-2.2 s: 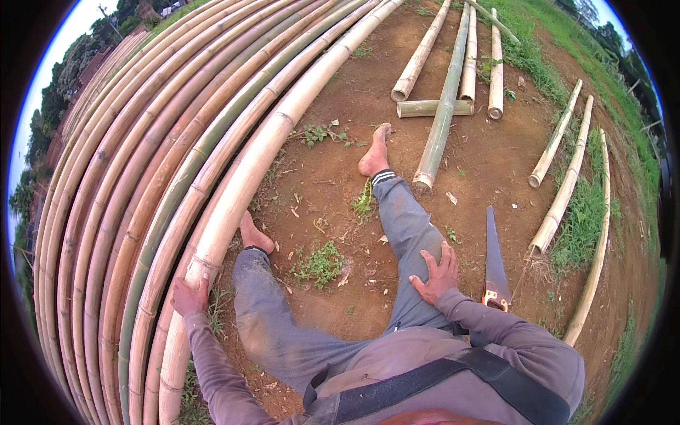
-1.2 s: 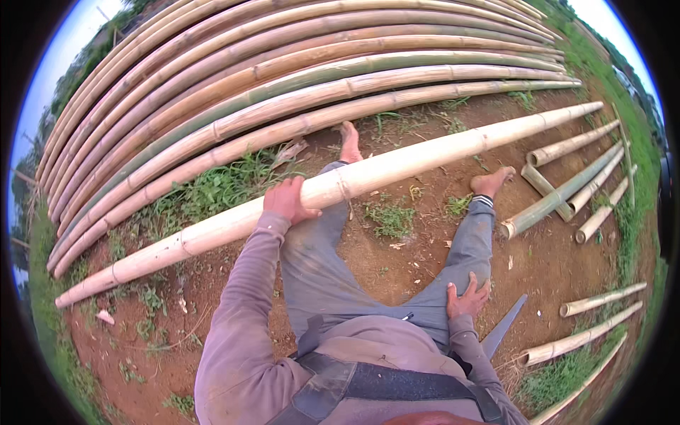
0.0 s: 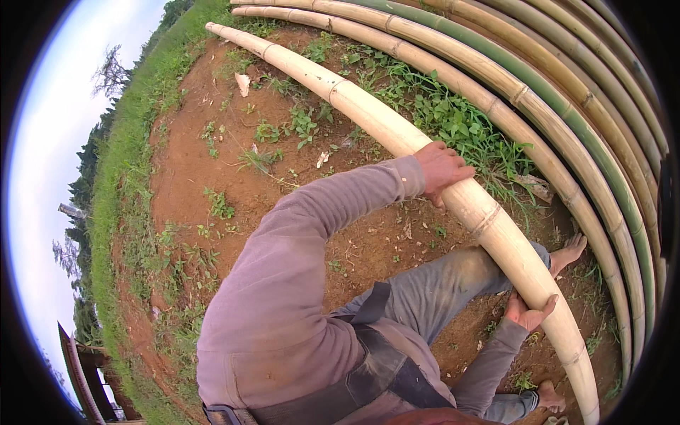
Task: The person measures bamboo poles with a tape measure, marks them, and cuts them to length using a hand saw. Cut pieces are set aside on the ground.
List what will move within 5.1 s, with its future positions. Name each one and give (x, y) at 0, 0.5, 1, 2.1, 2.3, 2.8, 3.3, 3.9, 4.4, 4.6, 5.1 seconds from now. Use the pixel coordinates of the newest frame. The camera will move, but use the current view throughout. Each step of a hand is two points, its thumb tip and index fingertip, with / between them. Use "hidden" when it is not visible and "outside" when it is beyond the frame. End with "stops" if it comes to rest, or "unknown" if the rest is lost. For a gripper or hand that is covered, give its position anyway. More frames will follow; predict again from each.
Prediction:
long pale bamboo pole: (467, 202) (494, 219) (439, 126) stops
turquoise and pink tape measure: (324, 225) (324, 225) hidden (430, 363) (446, 388) (439, 300) (451, 299) (451, 319) (365, 280) (335, 297) (378, 295)
left hand: (435, 206)/(466, 174) (377, 125)/(396, 98) (348, 199)/(340, 175) (463, 329)/(463, 324) (373, 152)/(375, 158) (406, 175)/(418, 184) (336, 100)/(348, 100) (277, 71)/(288, 69) (288, 160)/(274, 147) (292, 176)/(271, 163) (289, 172)/(268, 164)
right hand: (556, 296)/(545, 284) (489, 349)/(491, 345) (468, 365)/(473, 362) (442, 348)/(469, 331) (457, 374)/(474, 357) (437, 301)/(452, 282) (440, 304)/(452, 286) (442, 326)/(453, 308) (417, 291)/(425, 279) (410, 292)/(414, 284) (429, 283)/(426, 274)

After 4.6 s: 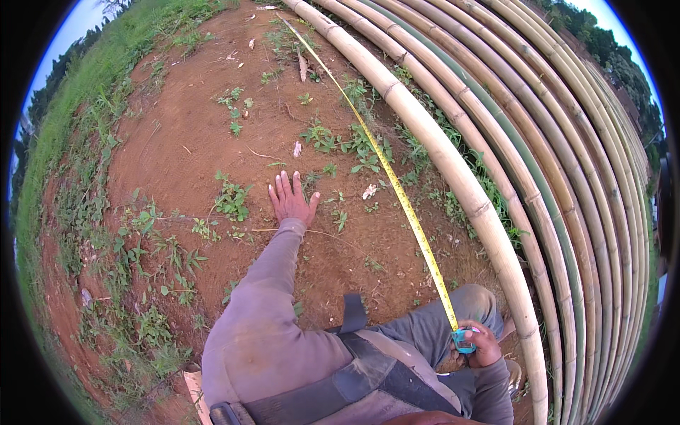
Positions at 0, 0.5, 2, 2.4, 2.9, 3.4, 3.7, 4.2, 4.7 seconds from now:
turquoise and pink tape measure: (463, 340) (476, 332) (508, 226) (469, 233) (424, 102) (376, 33) (351, 16) (329, 14) (328, 7)
right hand: (468, 332)/(457, 326) (481, 325)/(466, 318) (509, 220)/(494, 220) (473, 224)/(457, 222) (422, 87)/(416, 93) (373, 22)/(372, 29) (346, 5)/(345, 12) (323, 5)/(324, 11) outside/(324, 4)

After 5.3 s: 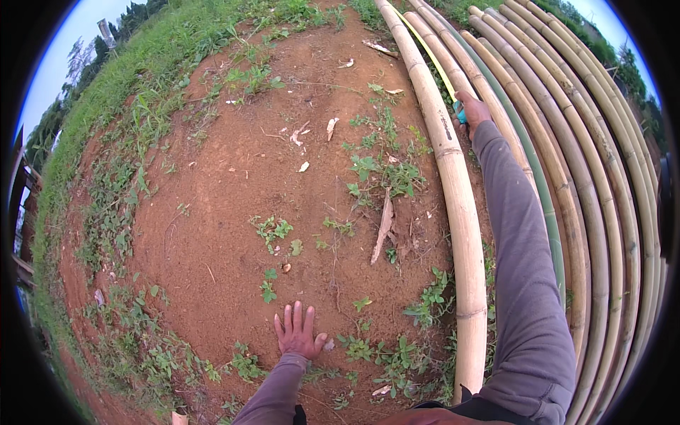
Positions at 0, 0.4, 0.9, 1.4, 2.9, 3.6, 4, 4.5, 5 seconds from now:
long pale bamboo pole: (465, 232) (465, 232) (465, 232) (465, 232) outside outside outside outside (458, 418)
turquoise and pink tape measure: (460, 112) (460, 122) (481, 264) (474, 395) outside outside outside outside outside
left hand: (325, 335)/(309, 310) (324, 335)/(308, 310) (315, 329)/(301, 304) (310, 312)/(300, 289) outside (464, 423)/(472, 419) (463, 420)/(472, 408) (463, 419)/(472, 407) (475, 401)/(478, 389)
right hand: (455, 92)/(456, 106) (455, 103)/(456, 116) (471, 261)/(477, 257) (468, 394)/(485, 382) outside outside outside outside outside

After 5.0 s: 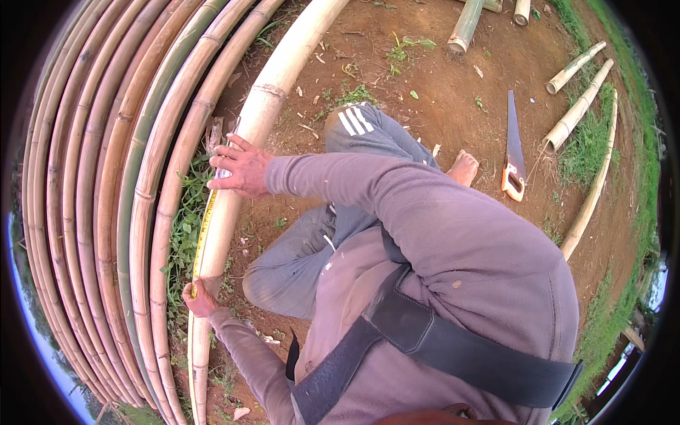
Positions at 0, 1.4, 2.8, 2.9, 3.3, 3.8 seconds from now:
long pale bamboo pole: (221, 218) (210, 220) (206, 272) (205, 279) stops
turquoise and pink tape measure: (223, 170) (187, 280) (198, 264) stops
left hand: (194, 276)/(191, 283) (186, 284)/(182, 285) (200, 260)/(194, 267) stops
right hand: (233, 190)/(211, 186) (422, 112)/(422, 110) (214, 267)/(209, 268) (212, 266)/(206, 268) (206, 257)/(200, 260) (202, 257)/(196, 250)

